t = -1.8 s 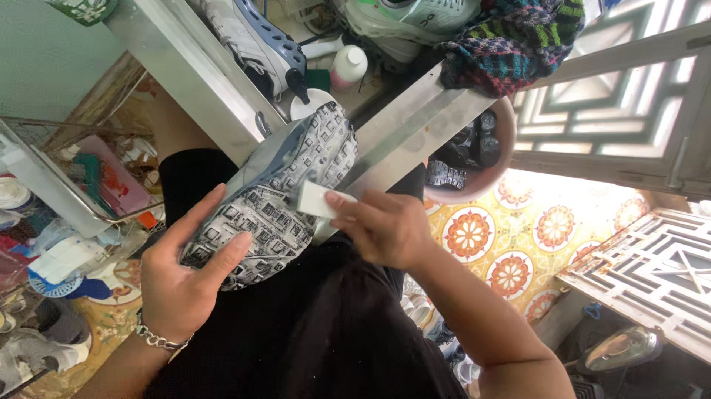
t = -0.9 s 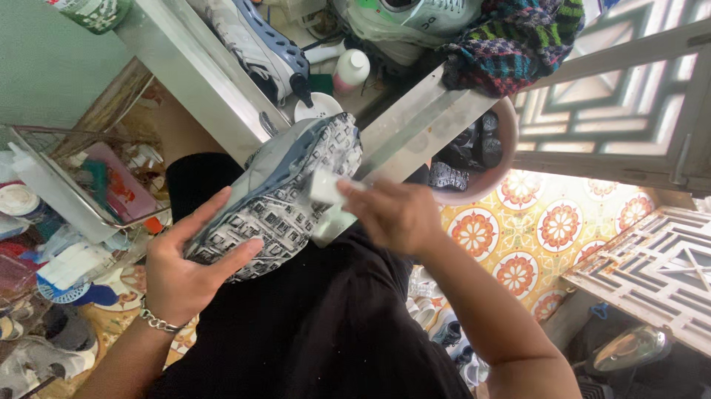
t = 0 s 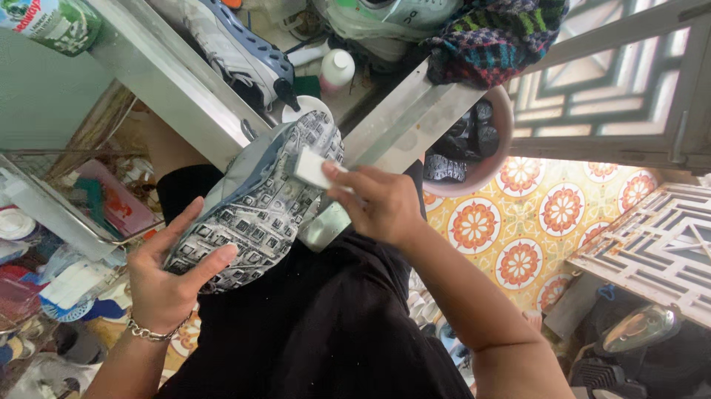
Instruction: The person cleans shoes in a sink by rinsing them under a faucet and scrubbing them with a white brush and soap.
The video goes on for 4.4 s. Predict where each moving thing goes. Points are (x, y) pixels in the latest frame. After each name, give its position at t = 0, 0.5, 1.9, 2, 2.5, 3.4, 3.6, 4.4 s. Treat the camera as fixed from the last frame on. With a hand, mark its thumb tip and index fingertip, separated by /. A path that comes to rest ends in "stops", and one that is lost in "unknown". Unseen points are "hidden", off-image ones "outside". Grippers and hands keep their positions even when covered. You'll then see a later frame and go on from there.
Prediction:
white scrub brush with grey bristles: (319, 172) (331, 161) (320, 141) (287, 193) (331, 110) (326, 116) (310, 133) (278, 189)
right hand: (341, 187)/(338, 163) (347, 183)/(347, 160) (331, 172)/(325, 146) (318, 201)/(308, 179) (338, 140)/(335, 115) (331, 152)/(325, 126) (329, 162)/(318, 139) (318, 195)/(301, 172)

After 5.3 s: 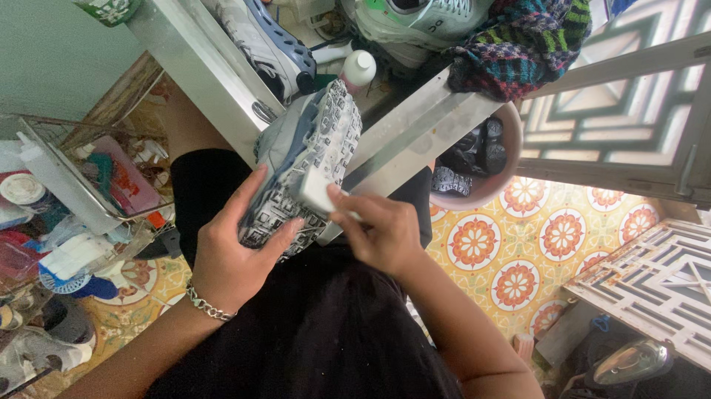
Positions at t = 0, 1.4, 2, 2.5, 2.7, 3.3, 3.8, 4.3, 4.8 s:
grey sneaker with blue sole: (300, 168) (335, 131) (339, 132) (327, 158) (310, 157) (231, 121) (221, 128) (266, 151) (269, 151)
white scrub brush with grey bristles: (321, 193) (346, 205) (343, 220) (456, 135) (411, 142) (339, 98) (345, 86) (304, 138) (334, 120)
left hand: (301, 226)/(265, 164) (347, 223)/(302, 144) (344, 227)/(305, 146) (267, 245)/(277, 166) (251, 246)/(261, 167) (216, 222)/(184, 162) (208, 232)/(196, 186) (263, 235)/(249, 185) (261, 223)/(262, 196)
right hand: (339, 219)/(337, 195) (365, 228)/(371, 214) (359, 239)/(365, 220) (451, 163)/(442, 156) (409, 165)/(425, 137) (353, 119)/(355, 101) (355, 110)/(361, 95) (326, 160)/(327, 138) (349, 147)/(348, 125)

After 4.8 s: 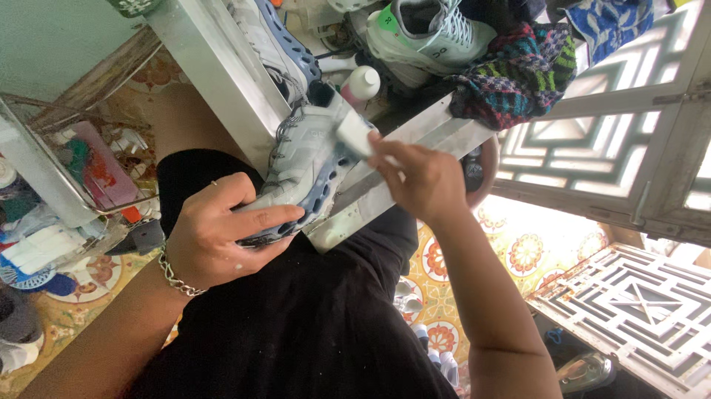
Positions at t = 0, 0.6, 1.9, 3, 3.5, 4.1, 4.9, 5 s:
grey sneaker with blue sole: (302, 164) (310, 164) (333, 183) (353, 163) (361, 178) (354, 190) (309, 195) (305, 199)
white scrub brush with grey bristles: (359, 137) (349, 163) (403, 162) (374, 237) (361, 276) (365, 263) (338, 240) (364, 190)
left hand: (287, 232)/(295, 208) (287, 235)/(298, 211) (297, 272)/(325, 251) (340, 234)/(330, 178) (364, 240)/(345, 183) (341, 270)/(336, 231) (283, 285)/(279, 277) (282, 288)/(279, 279)
right hand: (371, 164)/(372, 143) (373, 176)/(372, 158) (413, 181)/(411, 162) (381, 258)/(386, 235) (381, 288)/(387, 267) (380, 284)/(383, 261) (361, 251)/(359, 233) (368, 215)/(370, 204)

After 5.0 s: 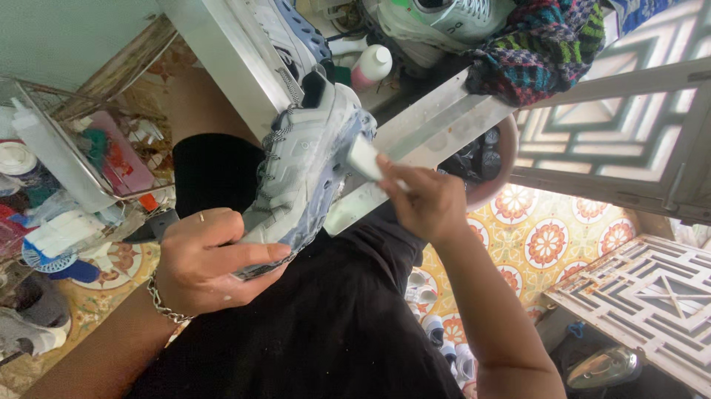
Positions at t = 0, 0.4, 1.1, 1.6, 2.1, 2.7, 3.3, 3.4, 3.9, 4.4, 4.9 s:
grey sneaker with blue sole: (304, 166) (302, 162) (300, 152) (275, 110) (249, 66) (277, 82) (390, 44) (396, 49) (374, 89) (351, 101) (356, 103)
white scrub brush with grey bristles: (368, 161) (350, 164) (369, 131) (397, 49) (404, 69) (413, 91) (450, 123) (448, 121) (408, 129) (389, 126) (358, 141)
left hand: (282, 257)/(277, 246) (277, 252)/(277, 240) (273, 247)/(272, 231) (210, 186)/(218, 134) (293, 142)/(281, 50) (374, 163)/(391, 90) (429, 130)/(497, 16) (427, 132)/(486, 18) (368, 153)/(373, 39) (333, 181)/(316, 105) (338, 183)/(318, 128)
right hand: (372, 188)/(373, 176) (379, 179)/(377, 157) (384, 157)/(382, 134) (406, 75)/(411, 59) (357, 98)/(353, 91) (423, 123)/(428, 89) (476, 146)/(483, 122) (469, 140)/(473, 121) (422, 152)/(425, 133) (386, 157)/(387, 142) (373, 164)/(374, 144)

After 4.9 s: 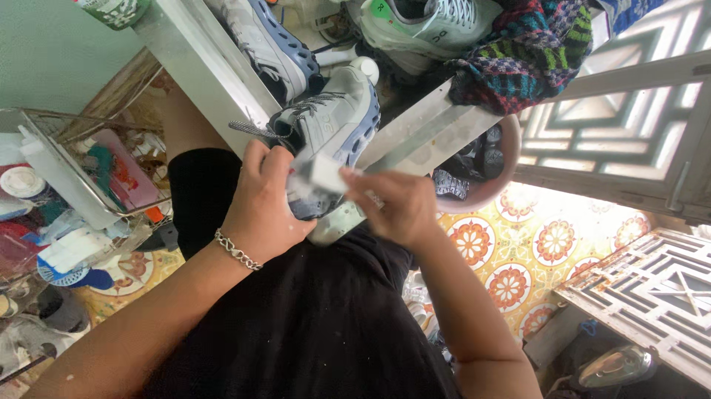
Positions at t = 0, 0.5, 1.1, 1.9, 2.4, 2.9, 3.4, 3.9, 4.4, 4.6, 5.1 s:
grey sneaker with blue sole: (328, 139) (328, 146) (321, 154) (307, 189) (310, 189) (290, 192) (267, 195) (262, 192) (260, 191) (272, 190) (288, 177)
white scrub brush with grey bristles: (330, 175) (321, 224) (337, 193) (380, 166) (383, 163) (342, 201) (373, 144) (372, 125) (363, 166) (381, 151) (384, 153)
left hand: (316, 214)/(291, 166) (317, 217)/(291, 153) (315, 222)/(287, 177) (284, 268)/(265, 231) (285, 271)/(272, 230) (259, 273)/(241, 226) (219, 277)/(203, 211) (219, 274)/(200, 202) (220, 276)/(200, 206) (232, 276)/(211, 209) (261, 263)/(235, 211)
right hand: (347, 196)/(345, 178) (359, 216)/(352, 203) (368, 195)/(370, 176) (384, 191)/(388, 174) (380, 196)/(381, 177) (372, 208)/(371, 195) (382, 168)/(383, 148) (377, 154)/(378, 138) (379, 179)/(380, 160) (383, 178)/(387, 160) (387, 176)/(392, 157)

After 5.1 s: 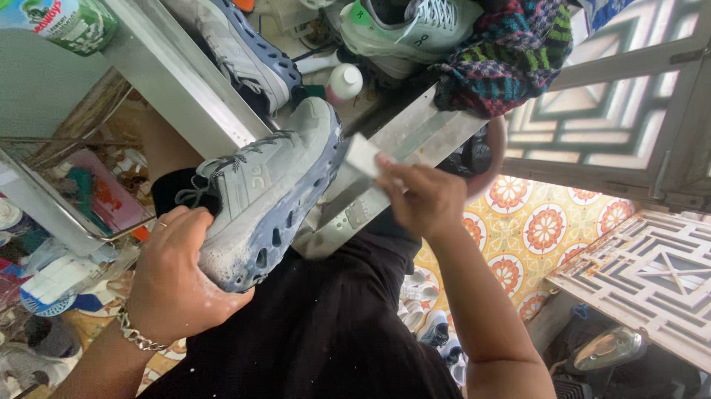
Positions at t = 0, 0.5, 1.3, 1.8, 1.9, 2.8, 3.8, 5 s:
grey sneaker with blue sole: (270, 191) (224, 126) (199, 126) (187, 123) (199, 121) (209, 125) (210, 114) (219, 111)
white scrub brush with grey bristles: (367, 158) (236, 13) (244, 10) (244, 10) (244, 10) hidden hidden hidden
white brush with black bristles: (317, 63) hidden hidden (280, 48) (282, 46) (340, 73) (320, 61) (333, 41)
left hand: (249, 281)/(217, 231) (183, 207)/(178, 205) (184, 183)/(154, 163) (179, 163)/(167, 151) (177, 149)/(182, 161) (163, 130)/(197, 134) (148, 138)/(177, 121) (154, 135)/(187, 113)
right hand: (371, 182)/(375, 162) (298, 34)/(285, 34) (295, 68)/(297, 68) (294, 70)/(291, 58) (295, 75)/(291, 54) (324, 82)/(335, 61) (327, 102)/(341, 84) (330, 73)/(346, 64)

